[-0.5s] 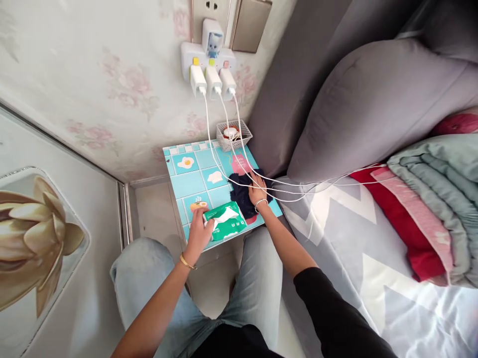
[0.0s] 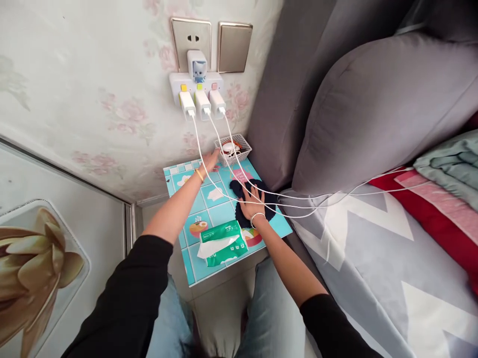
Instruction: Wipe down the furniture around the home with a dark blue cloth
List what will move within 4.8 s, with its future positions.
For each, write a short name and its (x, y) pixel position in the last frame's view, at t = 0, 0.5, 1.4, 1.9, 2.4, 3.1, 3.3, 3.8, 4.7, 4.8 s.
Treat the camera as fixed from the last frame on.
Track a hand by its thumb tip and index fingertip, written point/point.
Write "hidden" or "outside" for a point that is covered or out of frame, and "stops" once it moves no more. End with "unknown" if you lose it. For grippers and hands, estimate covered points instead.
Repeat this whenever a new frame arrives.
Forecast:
dark blue cloth: (252, 202) (248, 187) (193, 177) (238, 171) (218, 167) (234, 175) (236, 180) (217, 198) (232, 203) (243, 193)
white plastic basket of small items: (232, 150) (207, 166) (141, 208) (136, 222) (133, 234) (123, 245) (133, 239) (130, 237) (137, 233) (141, 229)
right hand: (239, 197)/(242, 183) (241, 178)/(245, 166) (184, 180)/(182, 167) (233, 165)/(236, 154) (204, 166)/(204, 154) (230, 173)/(230, 161) (226, 183)/(224, 170) (218, 198)/(210, 188) (235, 206)/(227, 196) (246, 195)/(241, 183)

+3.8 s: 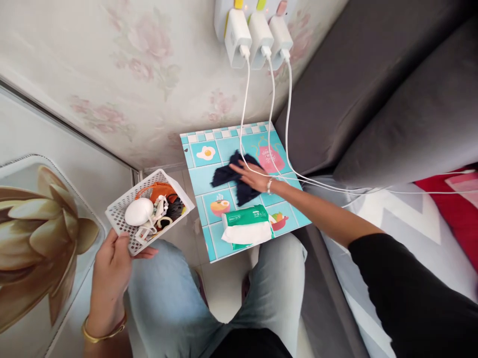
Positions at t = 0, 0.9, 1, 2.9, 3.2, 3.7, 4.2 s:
dark blue cloth: (240, 177) (257, 184) (268, 174) (246, 165) (243, 158) (229, 176) (233, 176)
white plastic basket of small items: (150, 211) (161, 207) (165, 202) (165, 165) (200, 140) (240, 128) (266, 120)
left hand: (132, 232)/(138, 230) (143, 227)/(147, 225) (148, 220)/(152, 219) (151, 179)/(153, 178) (180, 145)/(185, 148) (226, 126)/(229, 129) (255, 116)/(256, 117)
right hand: (242, 176)/(232, 165) (260, 188)/(250, 176) (272, 177)/(267, 163) (246, 169)/(238, 161) (232, 164)/(225, 155) (221, 187)/(210, 180) (220, 187)/(209, 181)

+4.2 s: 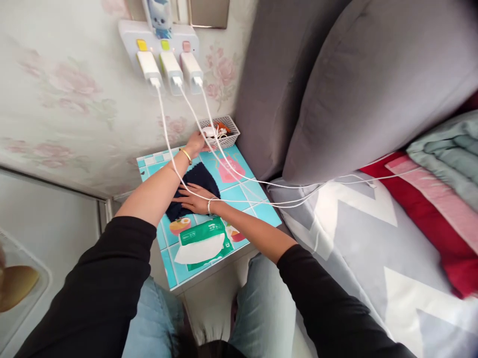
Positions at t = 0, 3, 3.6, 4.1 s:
dark blue cloth: (194, 191) (179, 320) (254, 214) (165, 254)
green tissue pack: (202, 245) (43, 294) (174, 158) (177, 163)
left hand: (206, 132)/(209, 133) (81, 314)/(12, 302) (170, 169)/(165, 163) (140, 199)/(121, 176)
right hand: (181, 204)/(169, 199) (184, 318)/(171, 332) (256, 210)/(252, 197) (166, 263)/(147, 260)

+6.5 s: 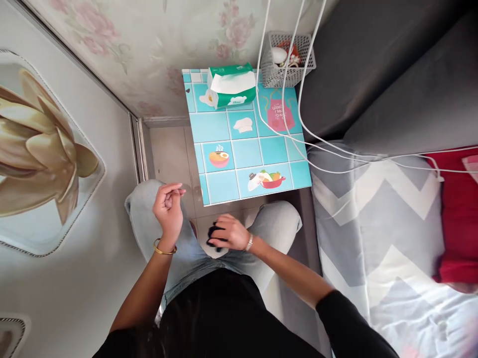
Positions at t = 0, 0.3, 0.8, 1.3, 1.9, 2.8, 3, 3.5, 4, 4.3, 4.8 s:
dark blue cloth: (216, 237) (289, 177) (202, 203) (266, 178) (253, 183) (248, 181) (240, 186) (232, 207) (261, 214) (232, 200) (238, 188)
left hand: (178, 189)/(180, 187) (180, 189)/(182, 186) (177, 187)/(177, 188) (182, 190)/(183, 191) (182, 189)/(182, 190) (177, 200)/(178, 201) (180, 201)/(180, 202) (231, 221)/(224, 196) (231, 217)/(230, 218) (232, 182)/(233, 181) (237, 172)/(236, 172)
right hand: (208, 241)/(213, 238) (285, 184)/(282, 174) (188, 215)/(183, 211) (264, 186)/(261, 174) (247, 181)/(242, 174) (240, 175)/(237, 169) (236, 178)/(233, 173) (234, 211)/(225, 206) (286, 211)/(285, 213) (229, 234)/(234, 231) (233, 221)/(233, 217)

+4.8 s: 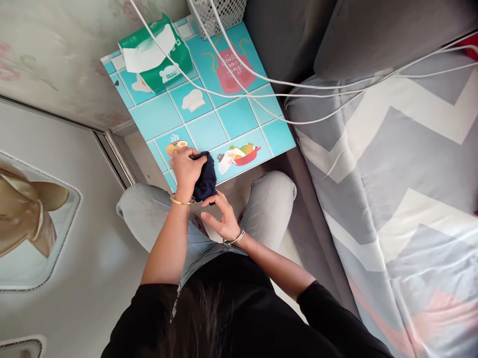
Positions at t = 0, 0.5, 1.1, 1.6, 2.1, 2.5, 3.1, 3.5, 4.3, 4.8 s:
dark blue cloth: (205, 178) (204, 187) (208, 179) (205, 185) (204, 182) (206, 181) (207, 183) (232, 170) (178, 201) (266, 147)
left hand: (203, 160)/(201, 161) (199, 163)/(197, 166) (202, 159)/(200, 162) (200, 164)/(198, 167) (200, 160)/(198, 162) (202, 159)/(199, 162) (205, 159)/(204, 162) (212, 166)/(217, 164) (170, 217)/(168, 201) (267, 172)/(283, 166)
right hand: (202, 215)/(203, 210) (203, 219)/(202, 214) (207, 215)/(204, 207) (204, 219)/(201, 211) (203, 222)/(200, 210) (202, 221)/(199, 207) (205, 216)/(201, 203) (227, 175)/(234, 153) (173, 211)/(159, 213) (262, 163)/(262, 142)

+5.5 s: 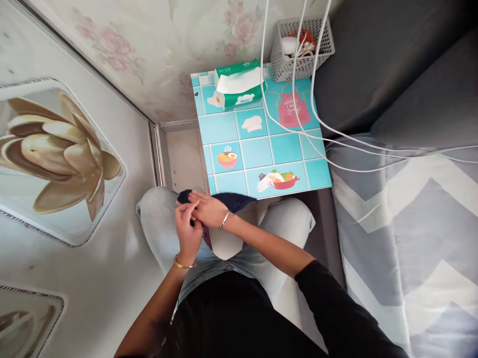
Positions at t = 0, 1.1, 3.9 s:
dark blue cloth: (217, 203) (213, 256) outside
left hand: (194, 219)/(200, 203) (226, 292)/(224, 251) outside
right hand: (188, 213)/(183, 216) (232, 259)/(216, 245) outside

